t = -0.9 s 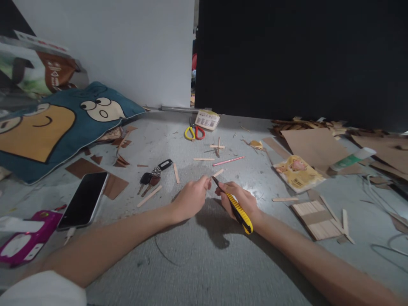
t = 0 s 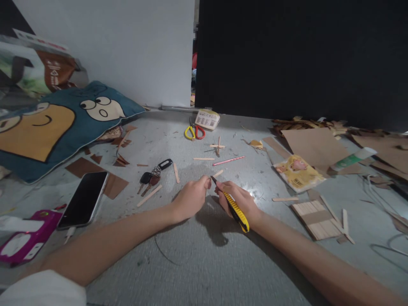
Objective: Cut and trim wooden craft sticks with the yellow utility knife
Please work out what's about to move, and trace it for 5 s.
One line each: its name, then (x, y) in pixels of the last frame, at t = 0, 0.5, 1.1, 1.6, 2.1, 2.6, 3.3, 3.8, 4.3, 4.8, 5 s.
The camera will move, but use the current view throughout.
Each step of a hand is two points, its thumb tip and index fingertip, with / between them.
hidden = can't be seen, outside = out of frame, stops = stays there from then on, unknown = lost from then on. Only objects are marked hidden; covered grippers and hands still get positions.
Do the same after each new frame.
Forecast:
short wooden craft stick: (216, 174) (217, 174) (216, 175) (215, 178) (215, 177) (215, 174) (215, 171) (216, 170) (216, 171) (213, 168) (211, 167)
left hand: (206, 183)/(210, 190) (203, 187)/(210, 190) (203, 187)/(210, 190) (203, 188)/(209, 191) (202, 186)/(209, 191) (203, 185)/(209, 190) (209, 175)/(206, 188) (209, 175)/(206, 188) (210, 175)/(206, 189) (209, 172)/(206, 187) (207, 171)/(205, 186)
right hand: (221, 194)/(213, 185) (222, 195)/(215, 186) (221, 195)/(212, 187) (218, 197)/(212, 191) (216, 196)/(211, 193) unknown

